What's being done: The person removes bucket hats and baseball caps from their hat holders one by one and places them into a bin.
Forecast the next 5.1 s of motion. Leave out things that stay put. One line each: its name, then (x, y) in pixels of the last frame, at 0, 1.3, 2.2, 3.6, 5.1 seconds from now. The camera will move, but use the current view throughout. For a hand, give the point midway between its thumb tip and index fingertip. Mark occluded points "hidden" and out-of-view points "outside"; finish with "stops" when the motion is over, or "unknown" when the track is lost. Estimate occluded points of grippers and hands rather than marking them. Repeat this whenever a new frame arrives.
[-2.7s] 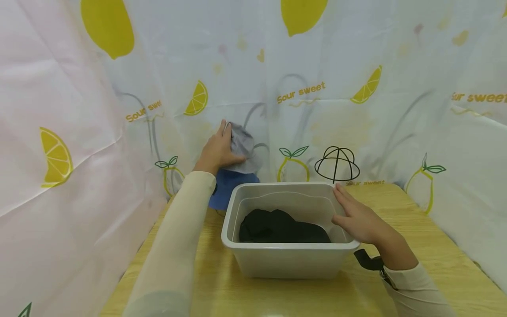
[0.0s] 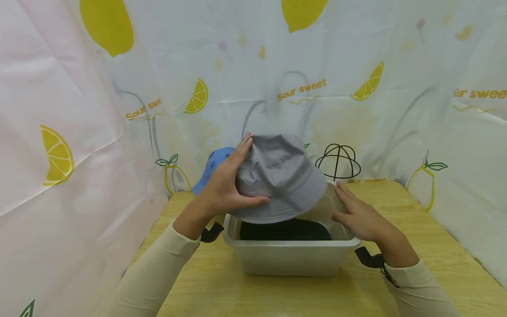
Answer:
gray bucket hat: (277, 178) (280, 200) (282, 213) (295, 221) (293, 220)
left hand: (255, 171) (268, 184) (273, 202) (289, 225) (293, 220)

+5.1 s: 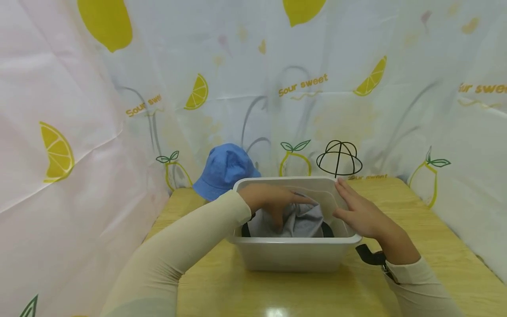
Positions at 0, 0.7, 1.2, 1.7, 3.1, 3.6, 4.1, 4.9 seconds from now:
blue bucket hat: (225, 171) (225, 171) (225, 171) (225, 171) (238, 170) stops
left hand: (294, 217) (285, 197) (274, 186) (260, 167) (236, 158) (235, 160) (232, 157) (229, 152)

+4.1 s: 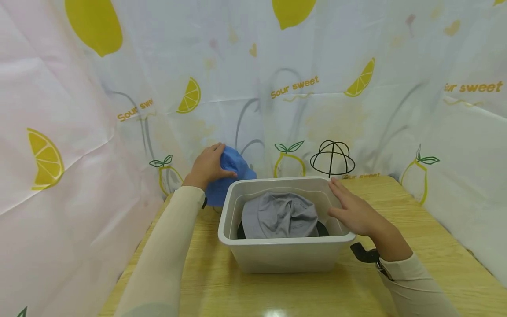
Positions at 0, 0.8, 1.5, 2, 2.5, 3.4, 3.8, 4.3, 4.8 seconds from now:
blue bucket hat: (231, 173) (230, 171) (232, 173) (233, 172) (233, 168) (229, 164) (226, 162) (225, 170) (223, 177)
left hand: (226, 160) (223, 155) (227, 159) (227, 159) (223, 151) (215, 140) (209, 143) (210, 149) (225, 159)

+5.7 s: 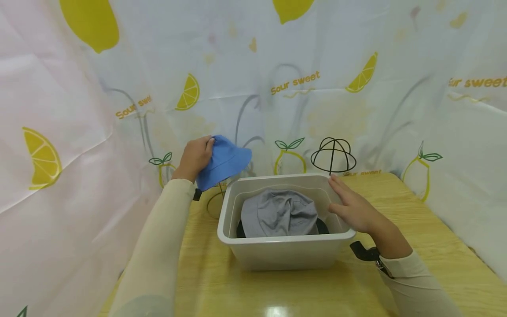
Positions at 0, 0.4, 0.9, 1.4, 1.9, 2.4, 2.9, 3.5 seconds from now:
blue bucket hat: (222, 161) (211, 152) (205, 149) (198, 143) (196, 132) (195, 123) (201, 118) (221, 118)
left hand: (208, 138) (191, 133) (183, 126) (176, 117) (175, 105) (173, 98) (179, 91) (205, 86)

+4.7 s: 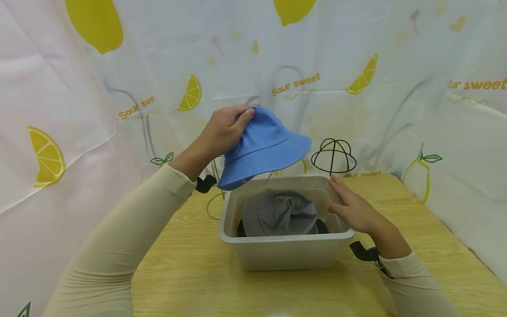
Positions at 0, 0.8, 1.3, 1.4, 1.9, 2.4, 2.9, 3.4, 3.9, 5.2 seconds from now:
blue bucket hat: (262, 147) (279, 176) (283, 184) (284, 186) (283, 194) (281, 204) (281, 206) (283, 208) (285, 210) (291, 209)
left hand: (253, 108) (275, 136) (283, 147) (284, 150) (288, 162) (290, 178) (285, 201) (290, 212) (288, 217) (297, 222)

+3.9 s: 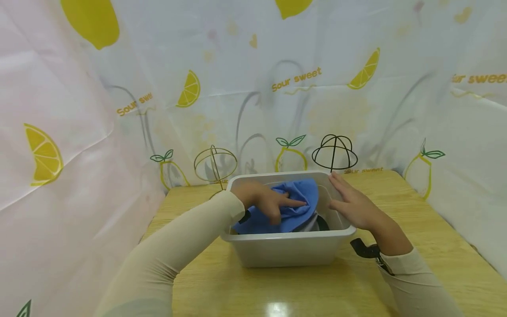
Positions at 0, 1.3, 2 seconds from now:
left hand: (288, 215) (297, 219) (292, 212)

